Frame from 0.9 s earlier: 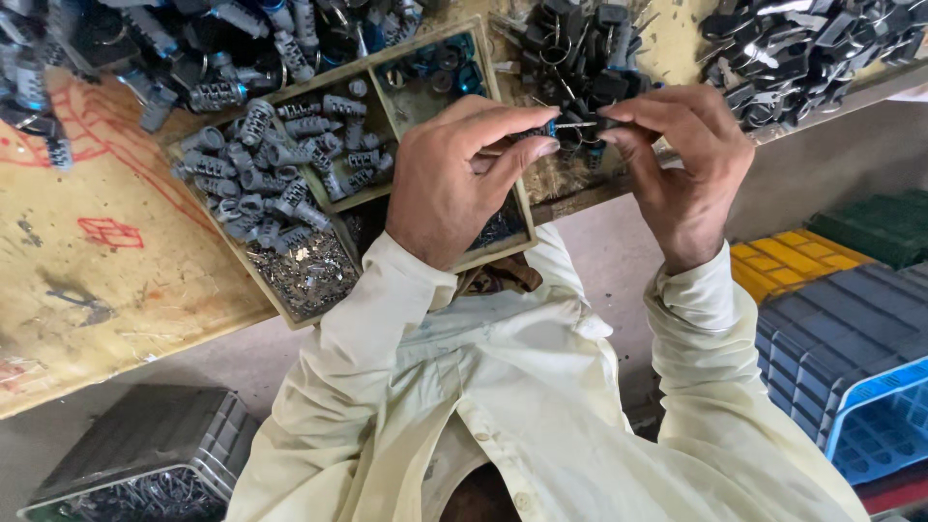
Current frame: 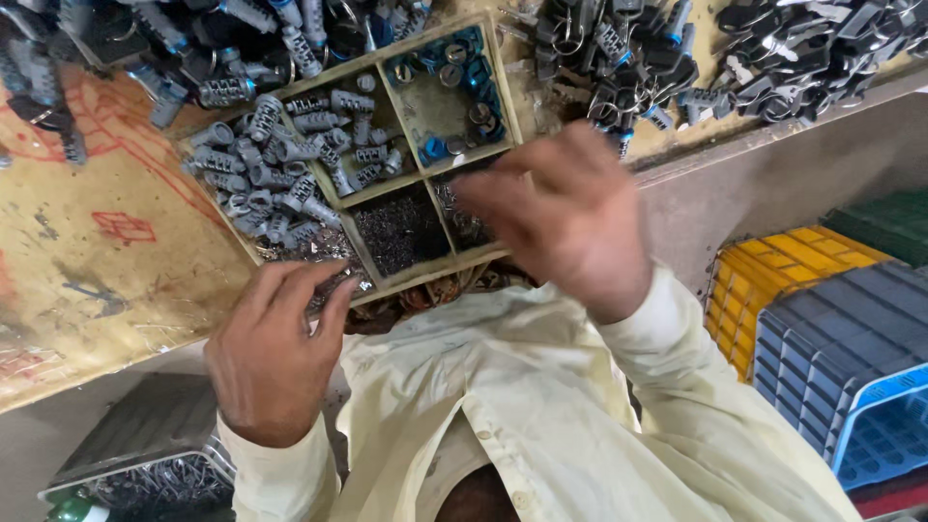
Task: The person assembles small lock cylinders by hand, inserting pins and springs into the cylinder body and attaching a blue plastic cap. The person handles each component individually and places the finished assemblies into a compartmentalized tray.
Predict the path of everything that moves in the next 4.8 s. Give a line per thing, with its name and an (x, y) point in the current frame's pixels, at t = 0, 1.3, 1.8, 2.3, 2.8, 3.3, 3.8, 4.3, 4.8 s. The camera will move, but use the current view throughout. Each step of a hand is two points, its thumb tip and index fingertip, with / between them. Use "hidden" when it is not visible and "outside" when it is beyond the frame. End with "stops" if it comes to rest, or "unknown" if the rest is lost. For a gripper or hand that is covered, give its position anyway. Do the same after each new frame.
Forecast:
small metal lock plate: hidden (324, 354) (412, 288) (405, 291) (396, 284) (387, 281) (453, 260) (448, 254) (453, 251)
left hand: (352, 282)/(337, 260) (319, 355)/(324, 339) (392, 298)/(402, 276) (390, 306)/(393, 279) (391, 305)/(386, 281) (382, 299)/(379, 282) (441, 265)/(466, 252) (434, 260)/(458, 259) (440, 258)/(463, 252)
right hand: (474, 202)/(468, 183) (427, 285)/(412, 275) (444, 286)/(450, 229) (431, 285)/(434, 247) (406, 270)/(422, 258) (473, 226)/(470, 221) (462, 265)/(471, 265) (463, 261)/(471, 251) (463, 259)/(475, 249)

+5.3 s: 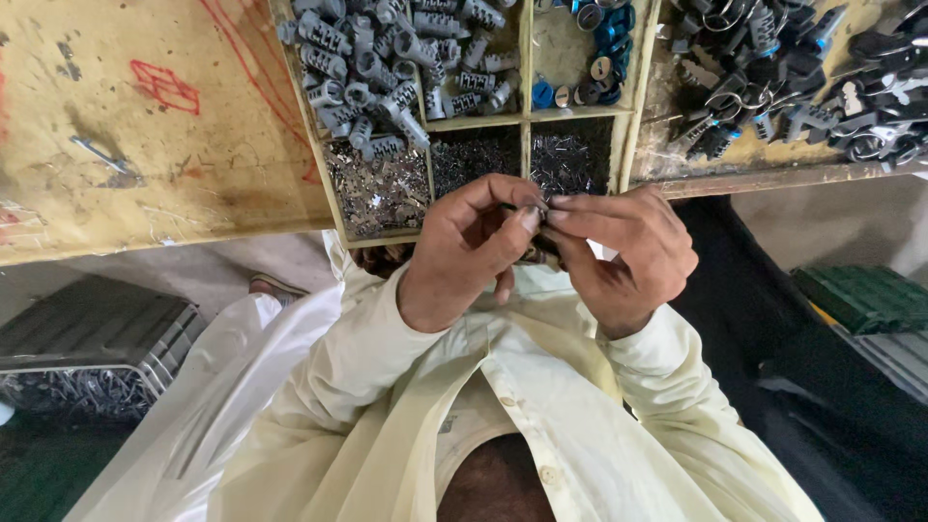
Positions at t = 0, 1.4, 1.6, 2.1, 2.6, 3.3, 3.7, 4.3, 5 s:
small metal lock plate: (542, 209) (565, 215) (565, 215) (567, 203) (559, 200) (553, 206) (546, 205) (549, 210) (453, 249)
left hand: (528, 220)/(539, 210) (555, 236)/(544, 215) (555, 235)/(549, 213) (550, 215)/(568, 206) (549, 214)/(551, 193) (540, 217)/(535, 199) (528, 215)/(539, 203) (528, 219)/(535, 203) (444, 263)/(449, 240)
right hand: (552, 218)/(570, 218) (565, 209)/(594, 210) (567, 207)/(588, 211) (577, 201)/(598, 204) (576, 204)/(592, 201) (567, 211)/(586, 204) (558, 215)/(577, 208) (567, 212)/(583, 207) (461, 257)/(466, 241)

